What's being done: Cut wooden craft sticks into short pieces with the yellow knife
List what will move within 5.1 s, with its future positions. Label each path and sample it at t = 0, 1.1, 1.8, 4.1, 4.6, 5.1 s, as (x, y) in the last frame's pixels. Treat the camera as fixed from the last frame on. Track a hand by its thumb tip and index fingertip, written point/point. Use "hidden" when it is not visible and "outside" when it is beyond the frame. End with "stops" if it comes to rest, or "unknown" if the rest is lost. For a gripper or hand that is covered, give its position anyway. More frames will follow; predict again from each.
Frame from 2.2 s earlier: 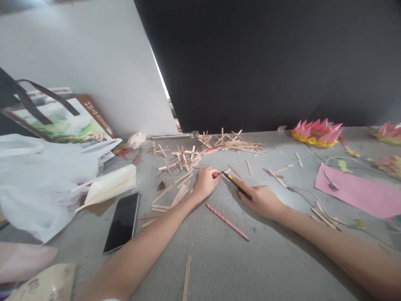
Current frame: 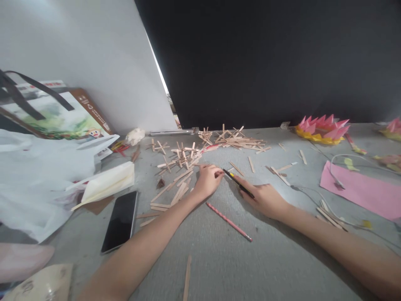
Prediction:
wooden craft stick: (226, 171) (225, 171) (225, 170) (217, 161) (218, 161) (212, 161)
left hand: (223, 174)/(224, 176) (222, 174)/(224, 175) (222, 172)/(223, 175) (217, 164)/(216, 164) (217, 163)/(217, 164) (215, 161)/(215, 162)

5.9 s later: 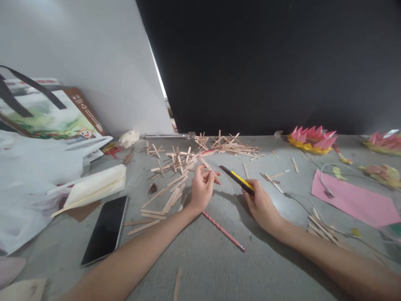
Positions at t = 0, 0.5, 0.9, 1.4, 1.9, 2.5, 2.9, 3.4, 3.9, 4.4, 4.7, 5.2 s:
yellow and black utility knife: (239, 180) (235, 183) (233, 184) (233, 184) (233, 185) (234, 189) (234, 187) (238, 181) (238, 182) (239, 187) stops
wooden craft stick: (207, 166) (212, 168) (212, 169) (212, 169) (213, 169) (213, 169) (212, 170) (207, 165) (213, 165) (216, 167) (216, 168) (218, 169)
left hand: (215, 171)/(210, 170) (219, 174)/(214, 170) (219, 175)/(216, 170) (219, 176)/(216, 171) (219, 175)/(216, 170) (218, 177)/(216, 169) (217, 176)/(215, 170) (214, 169)/(208, 172) (217, 171)/(215, 174) (221, 174)/(216, 178) (221, 174)/(216, 179) (222, 176)/(217, 181)
right hand: (245, 191)/(243, 186) (243, 196)/(236, 178) (242, 197)/(234, 179) (242, 197)/(235, 179) (242, 199)/(235, 180) (240, 201)/(233, 181) (238, 198)/(233, 183) (244, 189)/(238, 180) (243, 192)/(240, 180) (242, 197)/(237, 181) stops

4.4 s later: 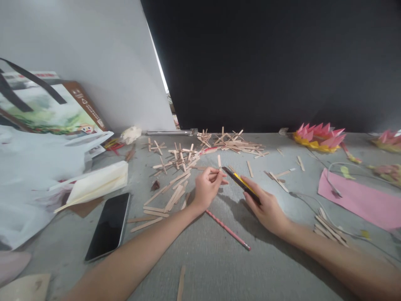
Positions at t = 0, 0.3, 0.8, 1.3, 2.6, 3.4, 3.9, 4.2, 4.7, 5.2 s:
right hand: (246, 195)/(241, 179) (246, 196)/(240, 179) (245, 198)/(239, 180) (244, 202)/(239, 180) (246, 203)/(241, 180) (246, 202)/(240, 180) (246, 202)/(240, 180) (245, 204)/(239, 181) (242, 203)/(237, 182) (242, 202)/(237, 183)

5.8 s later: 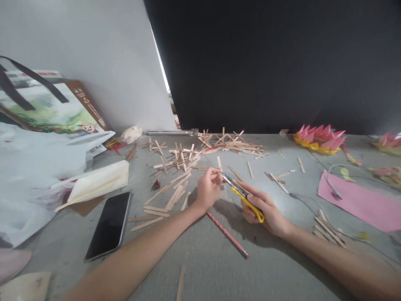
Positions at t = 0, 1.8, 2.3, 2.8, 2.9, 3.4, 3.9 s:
yellow and black utility knife: (243, 197) (253, 179) (252, 179) (252, 178) (252, 178) (252, 179) (248, 183)
wooden craft stick: (220, 166) hidden hidden hidden hidden (237, 187) (225, 176)
left hand: (224, 172)/(220, 176) (224, 176)/(234, 165) unknown
right hand: (247, 195)/(234, 183) (248, 186)/(245, 186) (248, 185)/(245, 187) (248, 186)/(245, 185) (248, 186)/(244, 184) (247, 185)/(245, 184) (248, 196)/(246, 178)

